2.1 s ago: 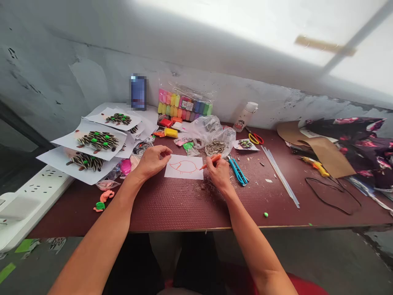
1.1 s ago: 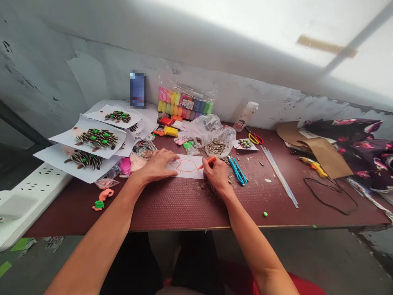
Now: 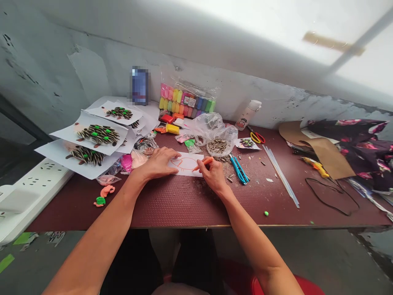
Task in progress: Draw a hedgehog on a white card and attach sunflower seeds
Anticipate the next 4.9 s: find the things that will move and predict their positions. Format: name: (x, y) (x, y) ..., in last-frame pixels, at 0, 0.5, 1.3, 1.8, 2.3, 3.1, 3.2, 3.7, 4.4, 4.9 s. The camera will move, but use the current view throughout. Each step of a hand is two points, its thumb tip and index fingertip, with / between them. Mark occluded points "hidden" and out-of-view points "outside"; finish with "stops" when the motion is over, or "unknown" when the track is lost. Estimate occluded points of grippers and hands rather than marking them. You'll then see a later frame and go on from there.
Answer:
orange marker pen: (202, 165) (201, 165) (202, 165) (203, 165) (204, 164) (203, 161) (200, 163) (192, 168) stops
right hand: (197, 159)/(196, 169) (196, 160)/(195, 170) (197, 158)/(197, 170) (198, 160)/(197, 170) (198, 159)/(199, 170) (198, 157)/(195, 167) (193, 161)/(191, 170) (185, 167)/(183, 173) stops

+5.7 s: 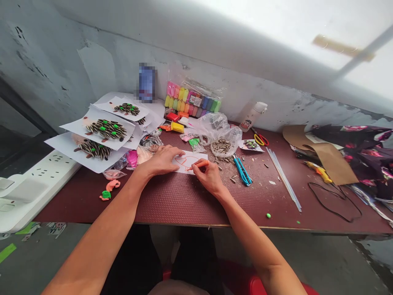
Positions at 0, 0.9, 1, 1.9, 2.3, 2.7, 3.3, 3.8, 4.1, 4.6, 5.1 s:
orange marker pen: (197, 166) (214, 159) (215, 162) (216, 172) (209, 165) (207, 164) stops
left hand: (175, 165)/(183, 156) (173, 152)/(178, 151) (173, 152)/(177, 150) (174, 153)/(177, 152) (174, 154)/(180, 153) (185, 162)/(188, 155) (186, 169)/(192, 162) stops
right hand: (192, 165)/(189, 170) (210, 154)/(212, 166) (210, 157)/(213, 166) (212, 162)/(216, 178) (209, 162)/(209, 169) (206, 162)/(202, 170) stops

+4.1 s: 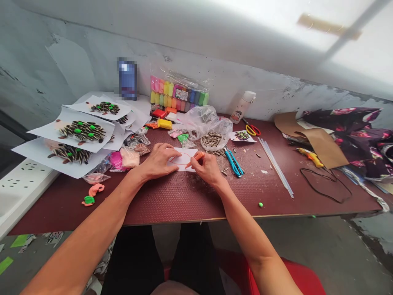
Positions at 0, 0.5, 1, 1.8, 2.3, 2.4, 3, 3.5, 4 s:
orange marker pen: (195, 160) (195, 160) (196, 160) (196, 160) (196, 160) (196, 160) (199, 157) (207, 160) (205, 165)
left hand: (176, 166)/(180, 157) (176, 166)/(181, 157) (176, 166)/(181, 157) (176, 166)/(181, 158) (176, 166)/(181, 158) (177, 166)/(182, 158) (176, 162)/(181, 154) (164, 150)/(168, 148) (164, 152)/(168, 150)
right hand: (192, 159)/(188, 167) (192, 158)/(189, 166) (193, 158)/(190, 166) (194, 158)/(191, 166) (194, 157)/(191, 166) (194, 157)/(192, 166) (196, 154)/(194, 162) (206, 155)/(206, 168) (204, 157)/(207, 155)

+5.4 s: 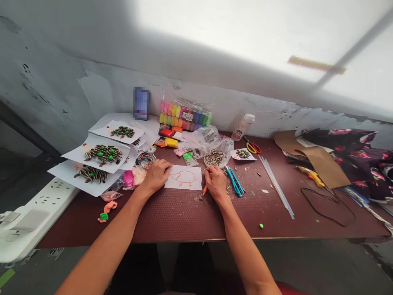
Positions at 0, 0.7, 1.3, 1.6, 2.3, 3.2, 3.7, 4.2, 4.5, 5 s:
orange marker pen: (206, 185) (211, 180) (199, 157) (192, 167) (189, 173) (182, 174) (182, 175) (184, 173) stops
right hand: (207, 171)/(204, 172) (209, 167)/(213, 180) (199, 153)/(196, 156) (187, 164)/(190, 168) (184, 170)/(185, 176) (177, 172)/(177, 176) (177, 172)/(177, 177) (180, 170)/(180, 175) stops

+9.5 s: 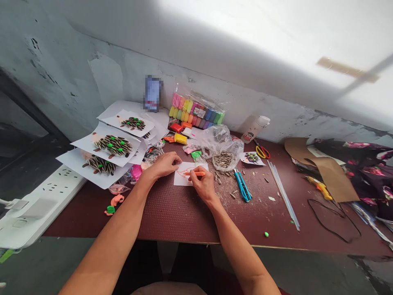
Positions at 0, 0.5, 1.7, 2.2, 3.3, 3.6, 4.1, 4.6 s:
orange marker pen: (195, 174) (194, 174) (193, 175) (193, 174) (189, 174) (189, 174) (204, 168) (204, 168)
right hand: (190, 170)/(190, 177) (190, 170)/(190, 177) (189, 171)/(189, 177) (188, 171)/(188, 177) (185, 172)/(184, 176) (185, 171)/(185, 177) (201, 163)/(198, 165) (201, 164)/(200, 170)

